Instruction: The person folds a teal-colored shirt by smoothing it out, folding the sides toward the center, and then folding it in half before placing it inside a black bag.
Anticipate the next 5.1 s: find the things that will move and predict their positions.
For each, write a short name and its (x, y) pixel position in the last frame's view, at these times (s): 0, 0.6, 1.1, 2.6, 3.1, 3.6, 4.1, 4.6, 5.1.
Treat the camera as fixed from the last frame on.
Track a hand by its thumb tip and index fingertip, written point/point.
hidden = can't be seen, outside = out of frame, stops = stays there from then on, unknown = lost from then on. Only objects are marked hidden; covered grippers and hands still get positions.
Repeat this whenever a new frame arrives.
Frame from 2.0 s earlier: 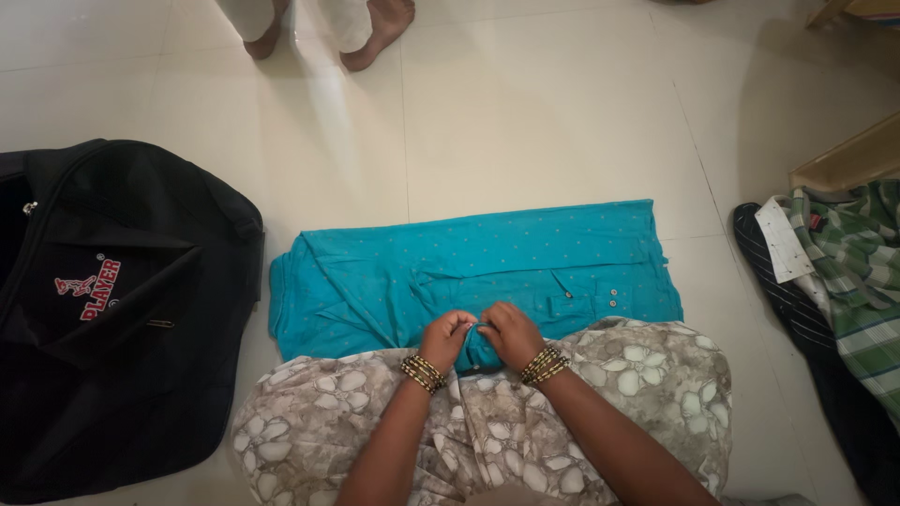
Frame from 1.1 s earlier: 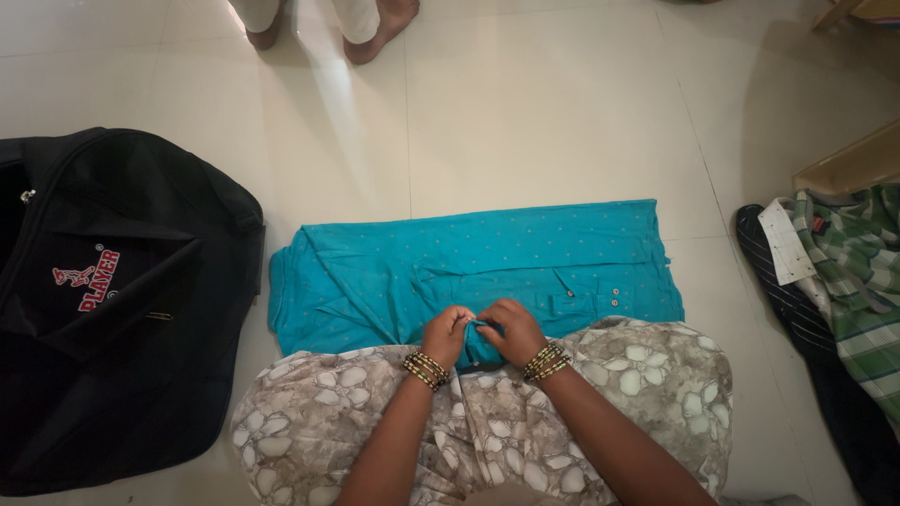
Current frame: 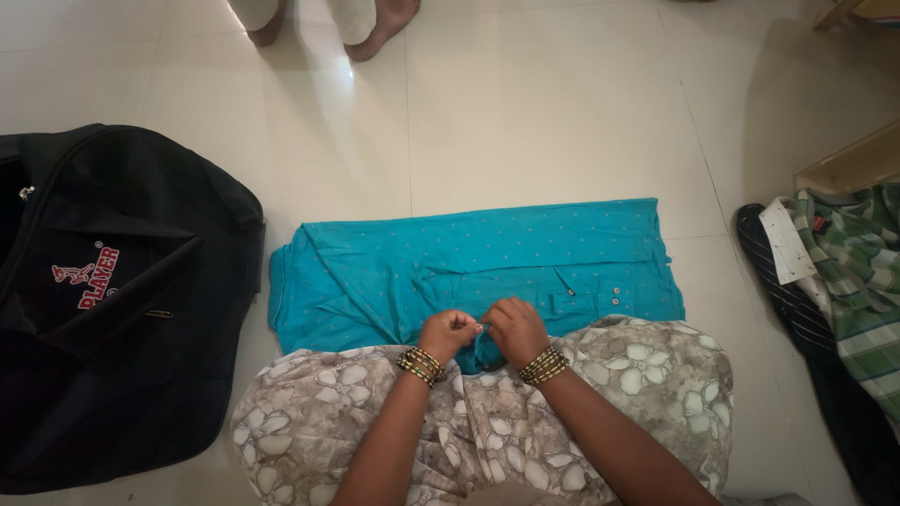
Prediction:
teal shirt: (477, 281) (477, 281) (475, 283) (401, 300) (412, 305) (421, 308) (460, 290) (469, 282) (474, 272)
left hand: (479, 327)/(474, 329) (481, 320)/(474, 322) (488, 335)/(475, 331) (469, 352)/(470, 311) (492, 389)/(493, 362) (400, 316)/(417, 302) (350, 300)/(356, 293) (359, 258)/(354, 255) (348, 224)/(342, 219)
right hand: (489, 328)/(487, 321) (507, 299)/(506, 295) (508, 320)/(490, 283) (576, 330)/(567, 327) (563, 409)/(609, 320) (628, 362)/(643, 340) (614, 389)/(601, 364) (648, 226)/(643, 225) (633, 231)/(651, 221)

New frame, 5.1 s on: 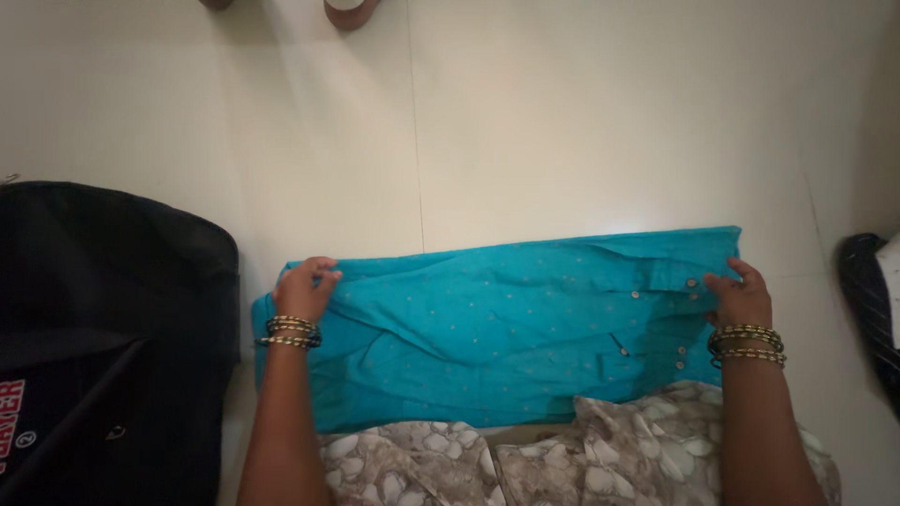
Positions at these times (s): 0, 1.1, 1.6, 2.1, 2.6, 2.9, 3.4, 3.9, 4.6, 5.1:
left hand: (337, 274)/(330, 265) (328, 268)/(325, 267) (322, 263)/(319, 262) (518, 336)/(511, 297) (440, 298)/(423, 259) (341, 293)/(306, 270) (300, 271)/(321, 306) (302, 272)/(303, 269) (301, 283)/(290, 289) (385, 311)/(372, 324)
right hand: (706, 279)/(729, 263) (678, 277)/(679, 257) (682, 270)/(688, 247) (609, 290)/(617, 254) (586, 300)/(611, 259) (587, 299)/(611, 257) (591, 294)/(617, 253) (588, 294)/(614, 253) stops

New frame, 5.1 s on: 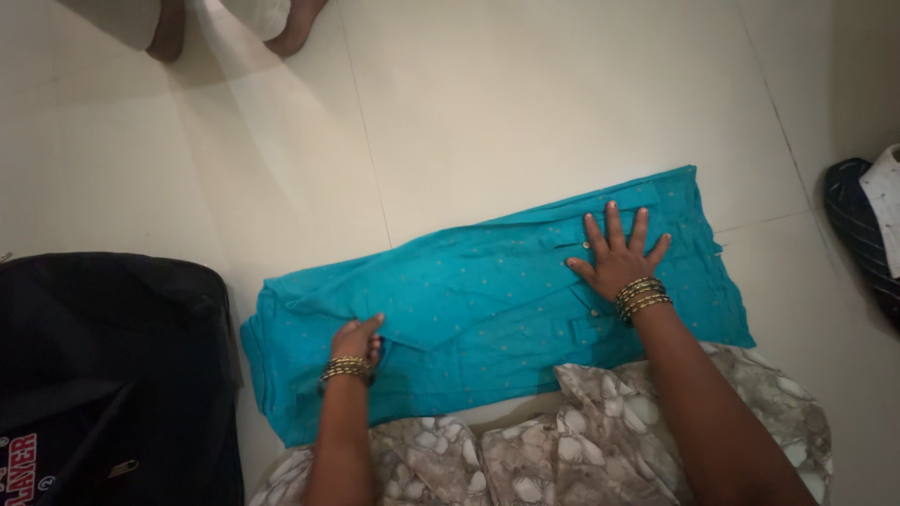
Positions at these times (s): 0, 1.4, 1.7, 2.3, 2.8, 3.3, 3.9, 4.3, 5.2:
left hand: (379, 317)/(370, 331) (506, 302)/(497, 263) (561, 272)/(552, 233) (425, 279)/(383, 263) (534, 269)/(509, 228) (520, 267)/(505, 233) (462, 284)/(421, 255) (468, 337)/(438, 291) (331, 305)/(290, 292)
right hand: (567, 263)/(589, 217) (562, 268)/(583, 222) (563, 266)/(584, 221) (561, 267)/(582, 221) (565, 267)/(580, 223) (536, 258)/(555, 214) (510, 291)/(528, 235) (515, 296)/(523, 246) (520, 285)/(534, 238)

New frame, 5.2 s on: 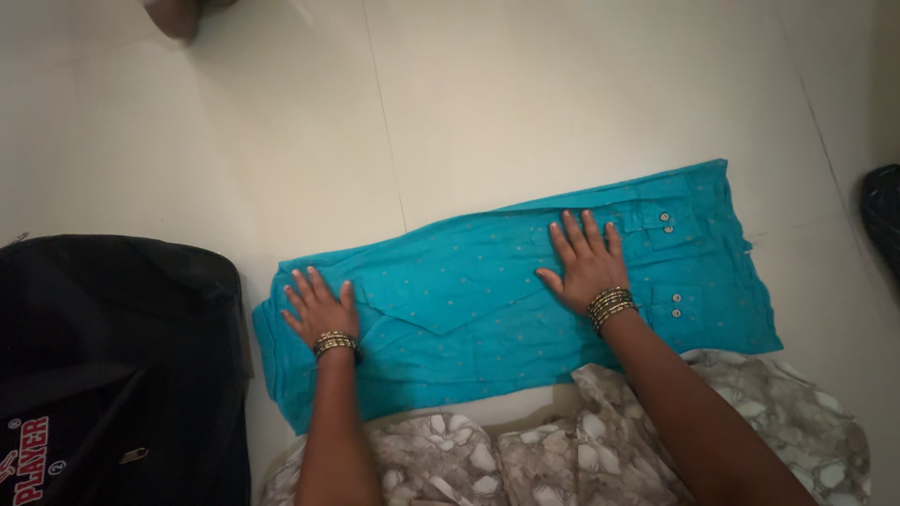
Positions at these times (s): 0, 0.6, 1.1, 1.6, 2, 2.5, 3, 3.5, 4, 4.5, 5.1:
left hand: (348, 282)/(307, 267) (490, 292)/(456, 260) (382, 277)/(335, 268) (490, 248)/(455, 219) (403, 252)/(363, 234) (328, 266)/(282, 258) (508, 290)/(473, 253) (429, 297)/(389, 269) (431, 305)/(393, 276) stops
right hand: (539, 270)/(556, 224) (542, 266)/(559, 221) (541, 268)/(557, 223) (539, 268)/(554, 224) (540, 269)/(555, 225) (539, 270)/(554, 227) (539, 270)/(554, 225) (541, 268)/(559, 222) (467, 320)/(476, 270) (521, 272)/(538, 230) (564, 232)/(591, 199)

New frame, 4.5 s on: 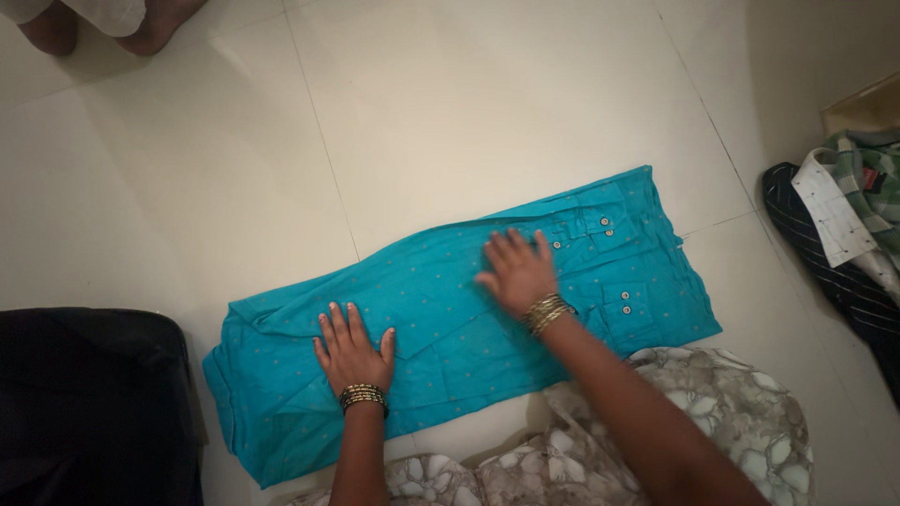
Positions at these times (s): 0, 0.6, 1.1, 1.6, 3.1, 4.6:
left hand: (389, 328)/(346, 305) (390, 328)/(348, 306) (391, 326)/(348, 303) (386, 325)/(349, 302) (440, 400)/(422, 358) (431, 366)/(430, 351)
right hand: (475, 285)/(487, 242) (512, 241)/(533, 207) (439, 272)/(449, 226) (387, 325)/(380, 280) (630, 308)/(657, 285) (647, 232)/(647, 220)

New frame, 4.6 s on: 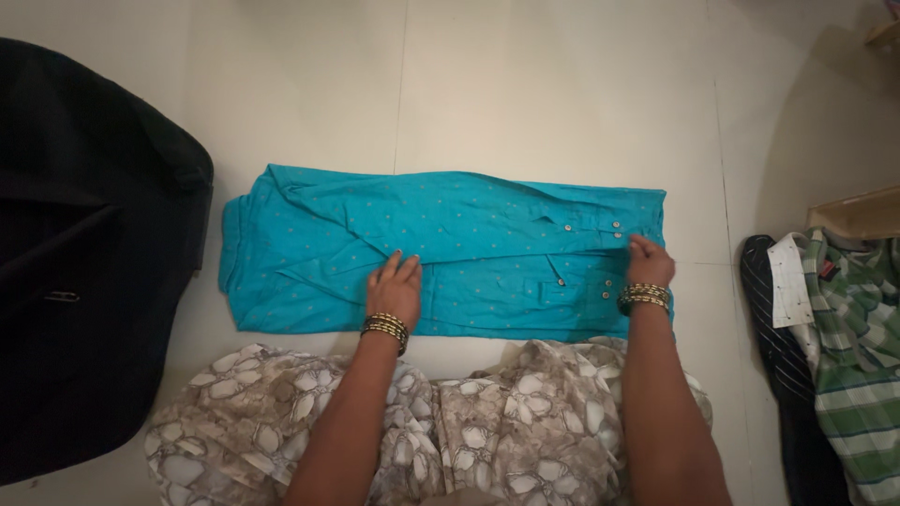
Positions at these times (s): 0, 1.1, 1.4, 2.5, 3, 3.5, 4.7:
teal shirt: (444, 256) (443, 256) (437, 253) (363, 253) (377, 251) (362, 252) (389, 256)
left hand: (417, 278)/(418, 268) (426, 289)/(428, 273) (431, 282)/(433, 268) (407, 245)/(415, 237) (469, 285)/(473, 279) (463, 291)/(465, 283) (414, 274)/(406, 269)
right hand: (630, 242)/(633, 233) (618, 248)/(640, 256) (592, 230)/(617, 229) (427, 298)/(466, 224) (483, 247)/(488, 216) (489, 251)/(496, 222) (515, 286)/(542, 262)

